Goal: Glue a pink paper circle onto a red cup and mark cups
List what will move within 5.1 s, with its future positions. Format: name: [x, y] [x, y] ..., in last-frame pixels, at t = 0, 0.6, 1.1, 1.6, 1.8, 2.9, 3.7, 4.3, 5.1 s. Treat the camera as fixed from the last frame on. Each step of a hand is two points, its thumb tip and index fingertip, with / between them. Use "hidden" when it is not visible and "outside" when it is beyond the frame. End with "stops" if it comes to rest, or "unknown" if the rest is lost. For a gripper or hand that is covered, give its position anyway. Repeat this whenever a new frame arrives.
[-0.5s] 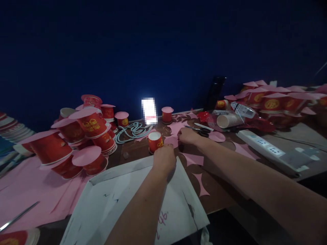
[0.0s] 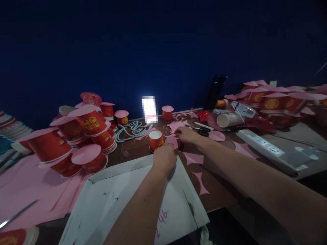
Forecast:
pink paper circle: [172, 141] [172, 141] [174, 144] [175, 143] [176, 142] [157, 130] [157, 133] stops
left hand: [172, 148]/[172, 150] [174, 151]/[172, 152] [174, 151]/[172, 151] [174, 150]/[173, 148] [174, 150]/[172, 149] [146, 127]/[148, 137] [153, 131]/[149, 138] [154, 133]/[149, 138] [152, 134]/[150, 136]
right hand: [176, 135]/[175, 134] [173, 136]/[173, 137] [170, 142]/[167, 138] [170, 142]/[169, 140] [172, 139]/[170, 138] [163, 124]/[164, 125] [161, 127]/[162, 128] stops

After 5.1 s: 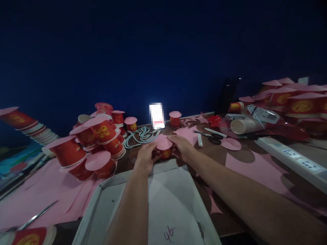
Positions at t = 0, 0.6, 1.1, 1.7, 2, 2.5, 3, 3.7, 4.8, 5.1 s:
left hand: [159, 142]/[156, 144] [158, 142]/[153, 139] [155, 143]/[159, 138] stops
right hand: [167, 137]/[169, 139] [167, 137]/[166, 133] [169, 139]/[160, 138] [167, 138]/[162, 138] [165, 139]/[162, 138] [164, 138]/[163, 138] [166, 140]/[163, 138] [167, 140]/[162, 136] [164, 146]/[163, 135] [164, 146]/[163, 136]

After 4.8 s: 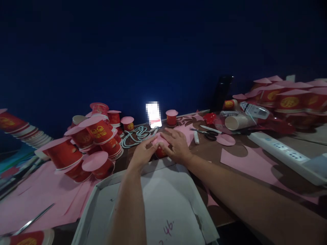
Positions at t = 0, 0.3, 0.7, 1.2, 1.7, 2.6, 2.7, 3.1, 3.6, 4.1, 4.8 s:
left hand: [159, 143]/[158, 136] [160, 143]/[158, 136] [158, 140]/[153, 133] [160, 155]/[163, 141] [153, 147]/[152, 131] [152, 148]/[160, 135] stops
right hand: [161, 144]/[160, 134] [161, 144]/[160, 134] [166, 135]/[168, 125] [160, 157]/[158, 138] [159, 155]/[158, 140] [159, 156]/[158, 138] [159, 156]/[158, 139] [159, 156]/[158, 141] [159, 155]/[164, 129] [159, 156]/[160, 133] [158, 155]/[160, 134]

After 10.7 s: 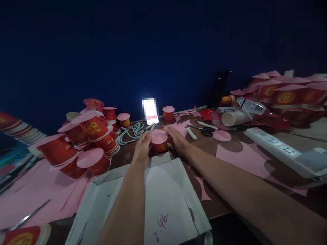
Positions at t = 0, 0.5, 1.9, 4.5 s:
left hand: [151, 135]/[150, 131] [152, 135]/[150, 131] [163, 145]/[147, 128] [95, 139]/[84, 127]
right hand: [164, 128]/[161, 128] [162, 132]/[161, 127] [170, 125]/[164, 122] [179, 117]/[174, 119]

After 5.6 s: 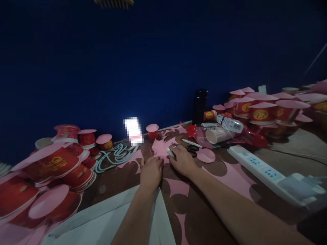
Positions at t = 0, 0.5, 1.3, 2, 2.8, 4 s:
white glue stick: [172, 154] [168, 160] [171, 161] [178, 153] [177, 159] [177, 159]
left hand: [162, 163]/[164, 162] [148, 160]/[147, 152] [158, 164]/[157, 159] [165, 167]/[162, 165] [148, 160]/[146, 155] [146, 160]/[148, 156]
right hand: [171, 156]/[169, 151] [167, 162]/[167, 159] [170, 161]/[174, 160] [176, 154]/[179, 150] [187, 147]/[189, 143] [192, 149]/[192, 148]

